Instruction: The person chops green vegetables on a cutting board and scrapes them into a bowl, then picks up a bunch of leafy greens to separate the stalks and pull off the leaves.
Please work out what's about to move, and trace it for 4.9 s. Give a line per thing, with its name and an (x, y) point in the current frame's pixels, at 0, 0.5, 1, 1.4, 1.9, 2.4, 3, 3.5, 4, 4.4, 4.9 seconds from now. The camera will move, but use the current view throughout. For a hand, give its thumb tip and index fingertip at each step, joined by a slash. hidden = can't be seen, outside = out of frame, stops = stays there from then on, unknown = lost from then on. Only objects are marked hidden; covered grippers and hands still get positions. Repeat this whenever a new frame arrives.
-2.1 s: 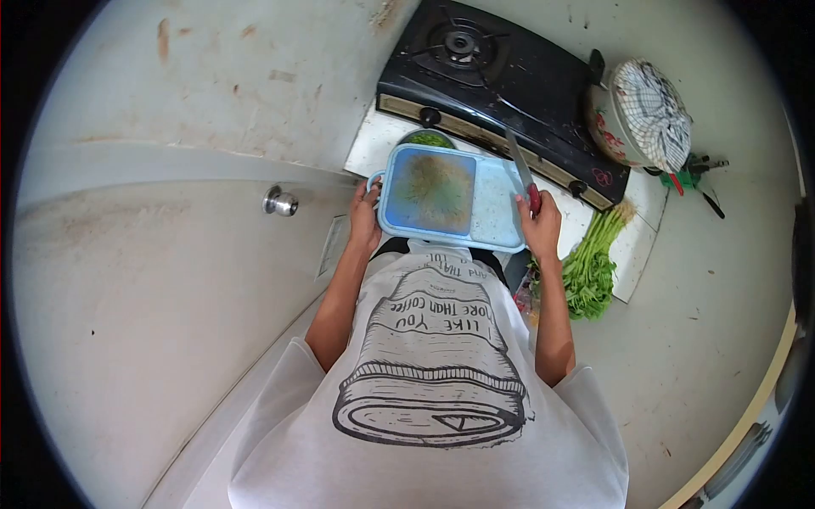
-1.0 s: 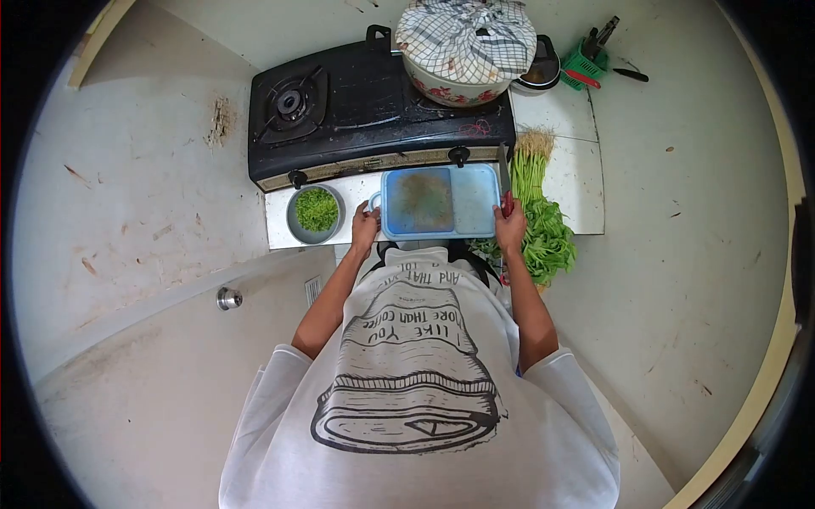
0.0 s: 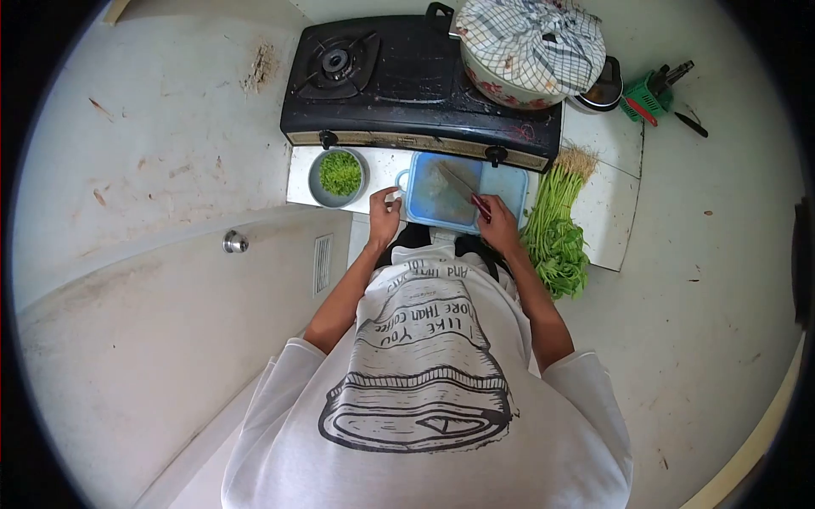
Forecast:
red-handled knife: (469, 192) (446, 166) (453, 167) stops
thin leafy stalk with roots: hidden hidden hidden hidden (544, 231) (548, 224) (534, 213) (507, 211) (532, 225) (548, 226) (544, 219)
left hand: (398, 199)/(395, 188) (406, 186)/(416, 169) (425, 194)/(435, 191) (451, 206)/(460, 205) (490, 218)/(499, 217) (550, 207)/(550, 208) (533, 213)/(536, 217) (506, 198)/(514, 202) (535, 210)/(541, 213) (556, 215)/(559, 216) (544, 217)/(551, 220)
right hand: (482, 218)/(481, 201) (463, 177)/(462, 162) (465, 235)/(470, 226) (499, 253)/(503, 249) (539, 229)/(544, 227) (548, 237)/(551, 234) (541, 223)/(544, 222) (539, 224)/(547, 223) (556, 239)/(555, 234) (544, 250)/(548, 245) (542, 208)/(537, 202)

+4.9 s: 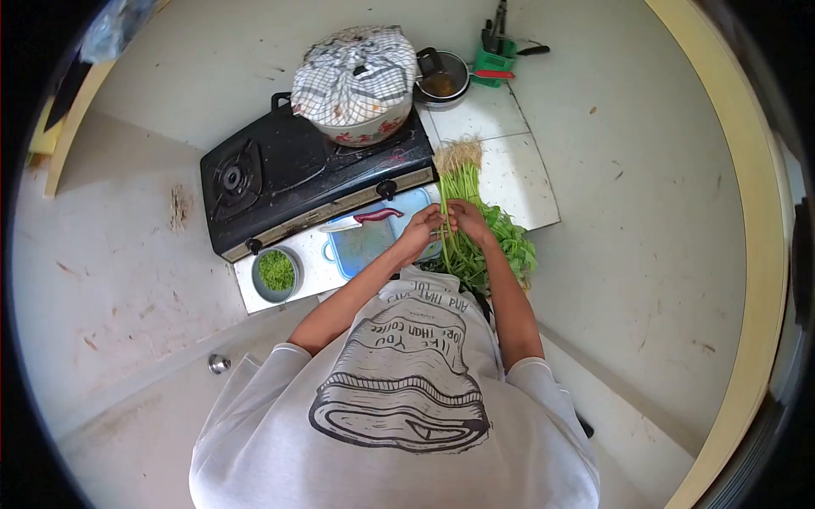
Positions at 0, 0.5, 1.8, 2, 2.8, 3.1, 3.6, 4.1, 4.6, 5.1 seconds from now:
thin leafy stalk with roots: (444, 216) (440, 219) (542, 284) (546, 309) (521, 296) (515, 299) (533, 314) (538, 319) (514, 307) (557, 317)
thick leafy stalk with roots: (448, 219) (433, 223) (554, 309) (551, 338) (536, 319) (532, 321) (538, 347) (543, 353) (531, 326) (550, 350)
left hand: (443, 215)/(451, 214) (434, 214)/(441, 209) (451, 261)/(469, 254) (449, 259)/(469, 251) (458, 258)/(475, 255) (466, 253)/(484, 247) (468, 248)/(491, 237) (464, 254)/(479, 252) (487, 237)/(502, 228) (484, 249)/(502, 247)
right hand: (448, 210)/(443, 207) (455, 241)/(453, 248) (527, 293)/(516, 282) (530, 316)/(521, 302) (509, 304)/(501, 292) (506, 305)/(499, 294) (514, 328)/(507, 314) (521, 332)/(514, 314) (507, 314)/(501, 300) (533, 331)/(523, 309)

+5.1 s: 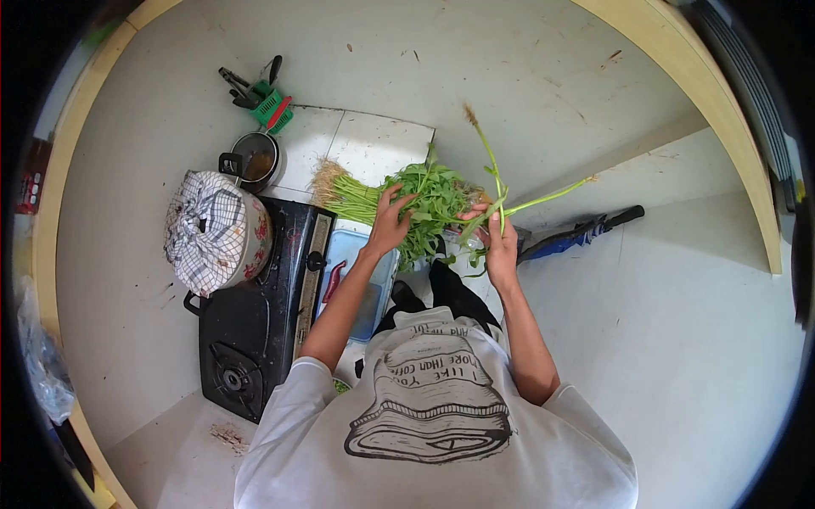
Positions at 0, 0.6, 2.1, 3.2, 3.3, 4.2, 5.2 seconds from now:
thin leafy stalk with roots: (498, 182) (403, 206) (330, 323) (242, 401) (245, 401) (284, 359) (317, 356)
thick leafy stalk with roots: (525, 205) (429, 191) (332, 331) (239, 422) (240, 420) (279, 372) (321, 356)
left hand: (408, 212)/(416, 194) (379, 197)/(392, 181) (349, 333)/(338, 327) (250, 429)/(237, 419) (246, 430)/(236, 422) (291, 399)/(286, 390) (312, 396)/(308, 394)
right hand: (497, 211)/(474, 208) (424, 235)/(422, 236) (378, 316)/(364, 310) (259, 421)/(243, 409) (274, 414)/(259, 404) (265, 337)/(265, 337) (329, 311)/(336, 316)

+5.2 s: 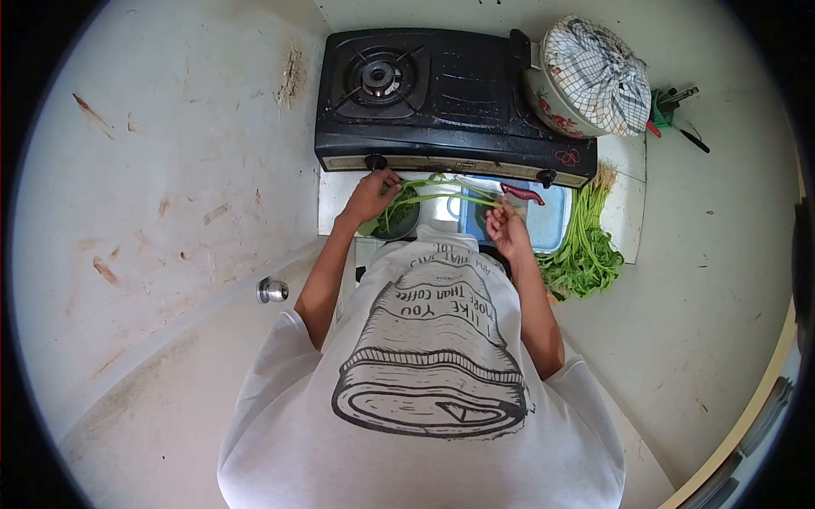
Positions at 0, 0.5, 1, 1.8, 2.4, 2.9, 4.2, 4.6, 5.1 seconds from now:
thick leafy stalk with roots: (452, 195) (458, 200) (470, 193) (497, 203) (561, 197) (613, 184) (640, 216) (647, 226) (617, 191)
small green leaf: hidden hidden hidden hidden hidden hidden (650, 242) (656, 252) (578, 240)
left hand: (398, 189)/(395, 182) (380, 200)/(395, 194) (367, 178)/(366, 171) (534, 212)/(539, 200) (599, 223)/(603, 205) (615, 200)/(614, 187) (640, 223)/(640, 214) (647, 230)/(648, 222) (621, 197)/(617, 175)
right hand: (504, 199)/(497, 205) (526, 197)/(521, 206) (551, 201)/(543, 204) (552, 219)/(542, 225) (592, 222)/(583, 234) (636, 210)/(626, 204) (637, 238)/(639, 232) (643, 246)/(645, 243) (579, 241)/(581, 241)

